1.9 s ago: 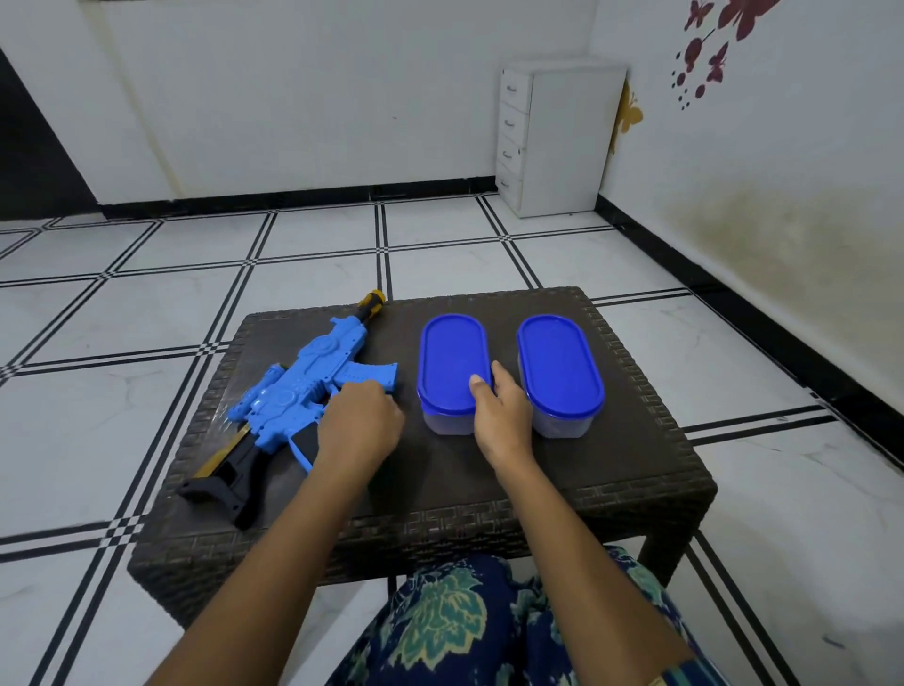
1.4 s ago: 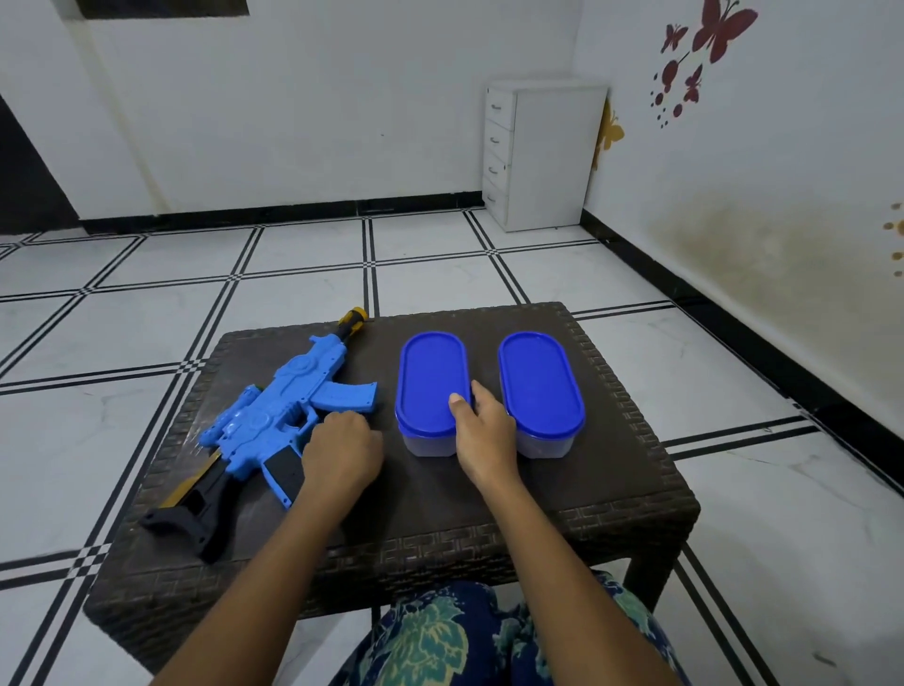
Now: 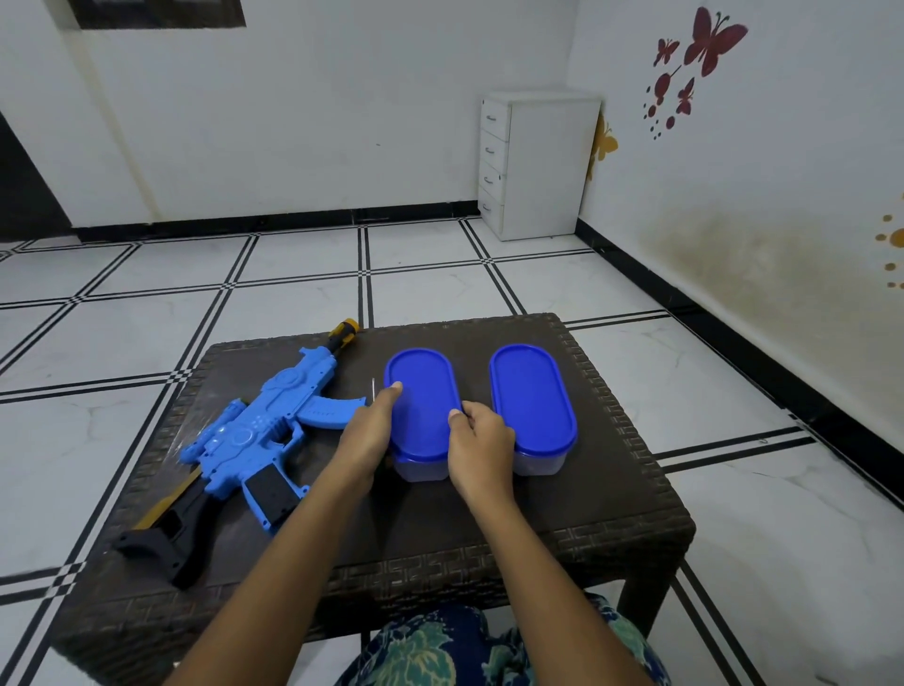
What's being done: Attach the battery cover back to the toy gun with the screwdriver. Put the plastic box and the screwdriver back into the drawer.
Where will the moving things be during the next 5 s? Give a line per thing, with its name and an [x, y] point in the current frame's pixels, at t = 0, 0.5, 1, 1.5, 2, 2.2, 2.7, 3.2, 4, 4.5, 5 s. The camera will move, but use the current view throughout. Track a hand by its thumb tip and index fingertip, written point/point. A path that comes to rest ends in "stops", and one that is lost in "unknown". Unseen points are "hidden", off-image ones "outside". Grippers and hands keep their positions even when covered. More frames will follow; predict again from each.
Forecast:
oval plastic box with blue lid: [421, 410] [426, 403] [429, 411] [435, 413] [434, 415] [430, 412] [411, 399] [393, 348] [390, 131] outside outside
oval plastic box with blue lid: [533, 405] [533, 405] [533, 405] [528, 405] [522, 405] [520, 406] [490, 391] [473, 349] [484, 171] outside outside
small screwdriver with dark green handle: [373, 395] [385, 386] [385, 391] [392, 387] [394, 385] [391, 381] hidden hidden hidden hidden hidden
left hand: [400, 374]/[389, 404] [417, 388]/[417, 398] [430, 391]/[431, 402] [433, 389]/[430, 400] [429, 390]/[433, 402] [424, 387]/[432, 399] [410, 379]/[422, 391] [387, 325]/[399, 332] [382, 101]/[400, 134] outside outside
right hand: [461, 405]/[451, 415] [466, 401]/[451, 422] [456, 400]/[475, 374] [546, 389]/[567, 374] [549, 391]/[550, 411] [548, 389]/[546, 409] [512, 378]/[519, 393] [487, 342]/[481, 328] [499, 144]/[498, 161] outside outside

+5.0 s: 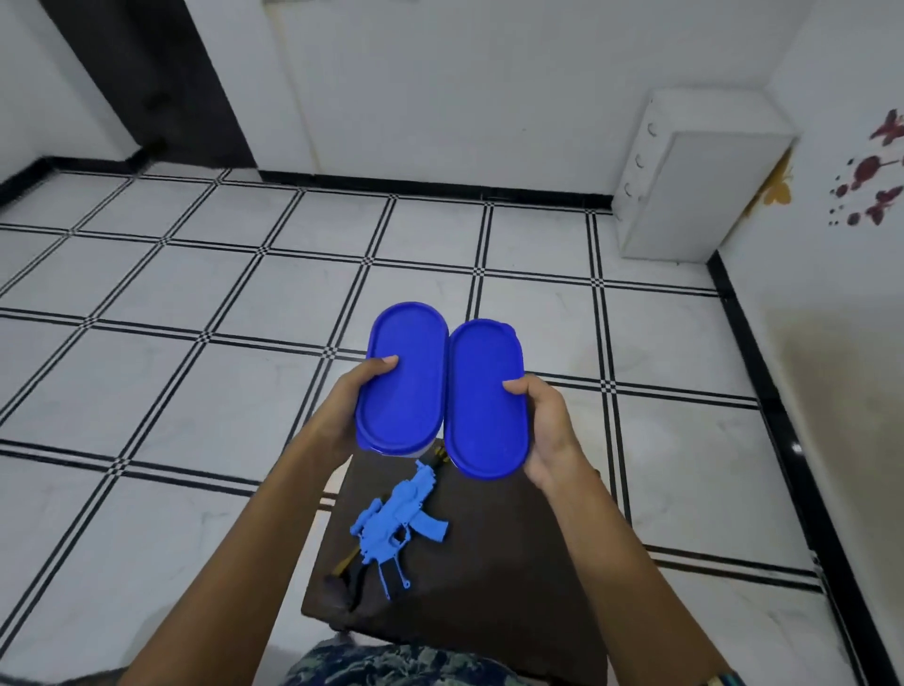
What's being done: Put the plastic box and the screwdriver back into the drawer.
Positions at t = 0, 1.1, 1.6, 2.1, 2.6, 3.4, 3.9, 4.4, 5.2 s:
oval plastic box with blue lid: [403, 378] [89, 313] [111, 264] [221, 148] [320, 90] [441, 17] outside [572, 10] [634, 67]
oval plastic box with blue lid: [486, 399] [169, 326] [183, 277] [268, 160] [352, 106] [463, 30] [517, 10] [578, 28] [631, 99]
left hand: [400, 363]/[416, 366] [73, 294]/[113, 302] [99, 246]/[130, 254] [215, 132]/[231, 147] [318, 75]/[328, 90] [443, 5]/[449, 18] outside [579, 0]/[581, 12] [640, 61]/[642, 70]
right hand: [500, 389]/[489, 383] [161, 297]/[176, 306] [173, 249]/[190, 262] [267, 136]/[272, 151] [353, 84]/[359, 100] [468, 13]/[468, 25] outside/[526, 6] [592, 4]/[593, 24] [641, 83]/[640, 97]

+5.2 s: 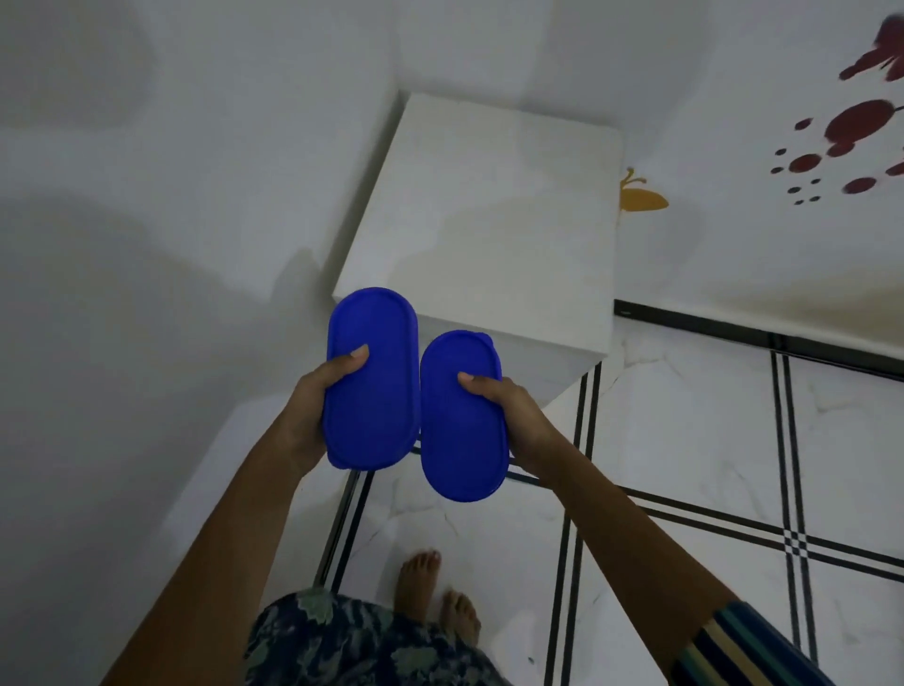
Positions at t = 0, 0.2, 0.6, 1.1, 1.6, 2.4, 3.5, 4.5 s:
oval plastic box with blue lid: [371, 379] [365, 369] [359, 347] [374, 356] [382, 370] [427, 370] [440, 396] [439, 383]
oval plastic box with blue lid: [463, 416] [449, 403] [444, 389] [441, 448] [456, 516] [495, 390] [500, 406] [503, 411]
small screwdriver with dark green handle: hidden hidden hidden hidden hidden [383, 403] [397, 419] [375, 378]
white cabinet drawer with metal handle: [516, 358] [516, 358] [482, 349] [464, 377] [465, 416] [437, 446] stops
left hand: [375, 356]/[385, 349] [361, 345]/[374, 339] [355, 325]/[370, 319] [371, 334]/[383, 330] [378, 350]/[392, 344] [427, 352]/[433, 352] [443, 372]/[436, 382] [374, 401]/[379, 409]
right hand: [459, 383]/[453, 379] [438, 370]/[441, 353] [435, 362]/[431, 360] [430, 417]/[425, 411] [446, 471]/[436, 474] [506, 362]/[504, 365] [525, 382]/[518, 400] [417, 392]/[435, 361]

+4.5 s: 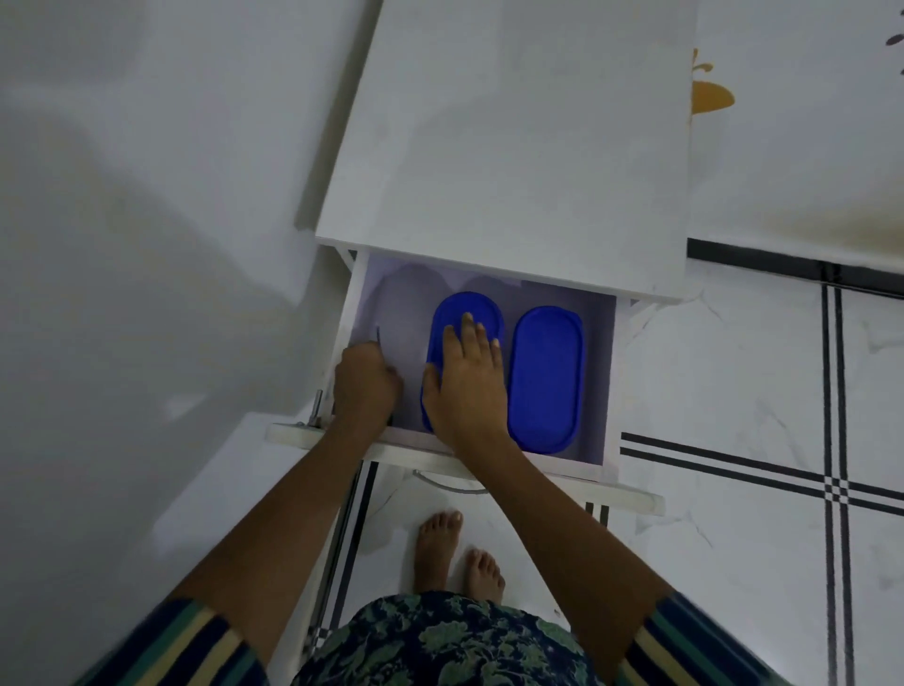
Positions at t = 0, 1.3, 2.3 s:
oval plastic box with blue lid: [460, 347] [468, 293] hidden
white cabinet drawer with metal handle: [466, 431] [477, 329] [497, 297]
left hand: [380, 372]/[386, 382] [464, 339]/[444, 262] [484, 220]/[477, 178]
right hand: [434, 360]/[453, 319] [486, 339]/[530, 270] [582, 241]/[608, 207]

